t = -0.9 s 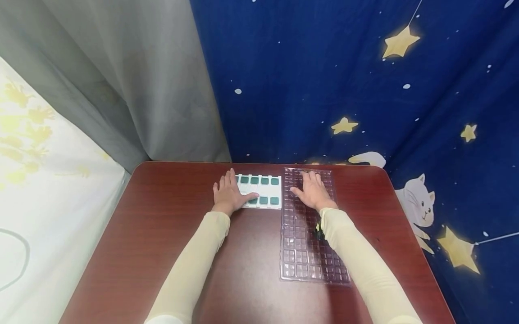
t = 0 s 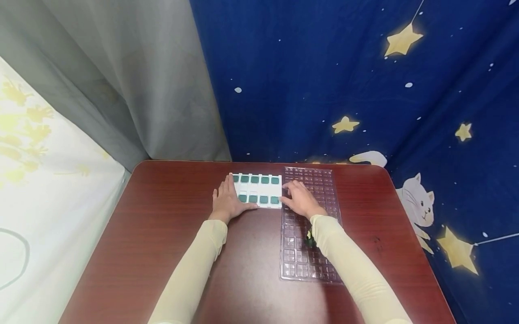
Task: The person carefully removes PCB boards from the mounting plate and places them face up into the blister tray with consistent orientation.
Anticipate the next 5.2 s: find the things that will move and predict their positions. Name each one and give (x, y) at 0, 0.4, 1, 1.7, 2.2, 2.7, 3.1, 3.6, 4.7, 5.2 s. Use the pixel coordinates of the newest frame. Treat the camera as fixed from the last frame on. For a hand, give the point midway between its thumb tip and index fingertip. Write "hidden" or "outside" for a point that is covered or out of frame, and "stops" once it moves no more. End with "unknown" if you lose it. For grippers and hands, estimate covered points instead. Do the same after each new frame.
small green square PCB: (275, 200) (274, 199) (274, 196) (274, 195) (280, 187) (288, 181) (292, 176) stops
right hand: (277, 193) (271, 198) (270, 196) (270, 195) (276, 188) (285, 181) (289, 176) (288, 172) stops

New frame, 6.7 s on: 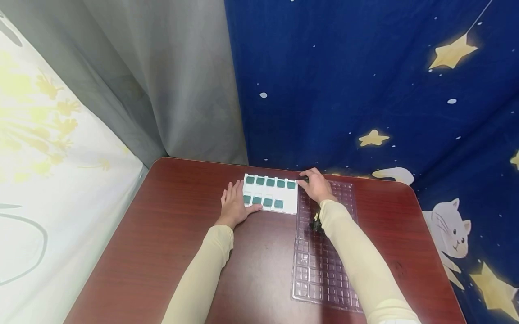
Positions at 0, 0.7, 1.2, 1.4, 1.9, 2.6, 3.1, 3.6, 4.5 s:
small green square PCB: (291, 184) (291, 185) (292, 185) (292, 185) (292, 182) (303, 183) (311, 182) (316, 183) (316, 183)
right hand: (294, 178) (287, 184) (286, 185) (286, 185) (287, 183) (299, 182) (306, 182) (311, 183) (312, 183)

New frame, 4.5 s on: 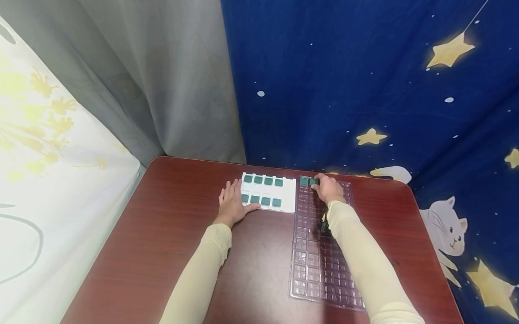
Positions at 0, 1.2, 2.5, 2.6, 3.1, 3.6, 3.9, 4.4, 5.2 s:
right hand: (310, 182) (310, 181) (291, 177) (288, 178) (276, 181) stops

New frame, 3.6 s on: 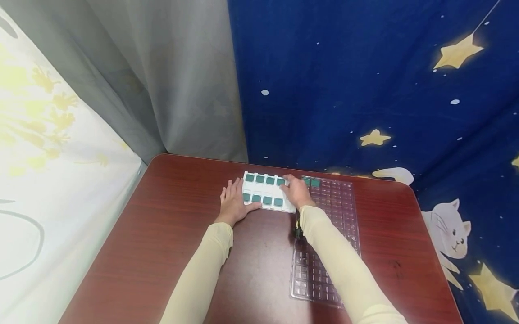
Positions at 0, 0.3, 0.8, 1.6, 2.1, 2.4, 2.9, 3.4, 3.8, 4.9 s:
small green square PCB: (281, 182) (281, 182) (281, 182) (281, 181) (282, 180) (285, 182) (301, 180) (306, 186) stops
right hand: (278, 181) (277, 181) (277, 181) (276, 181) (278, 180) (281, 181) (297, 179) (302, 185) stops

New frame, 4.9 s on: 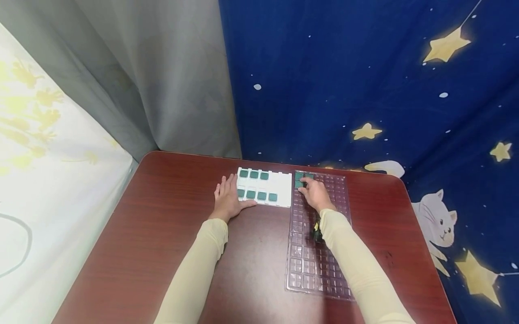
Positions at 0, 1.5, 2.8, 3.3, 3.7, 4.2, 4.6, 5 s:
right hand: (296, 184) (296, 183) (278, 185) (271, 190) (268, 193) (268, 196) stops

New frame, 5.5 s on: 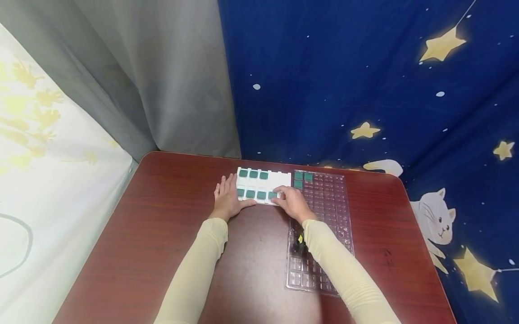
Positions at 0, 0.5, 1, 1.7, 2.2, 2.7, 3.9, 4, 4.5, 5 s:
small green square PCB: (272, 195) (274, 192) (292, 185) (307, 185) stops
right hand: (267, 196) (269, 192) (287, 186) (303, 185) (305, 184) (305, 184) (305, 183) (306, 183) (297, 179) (280, 179)

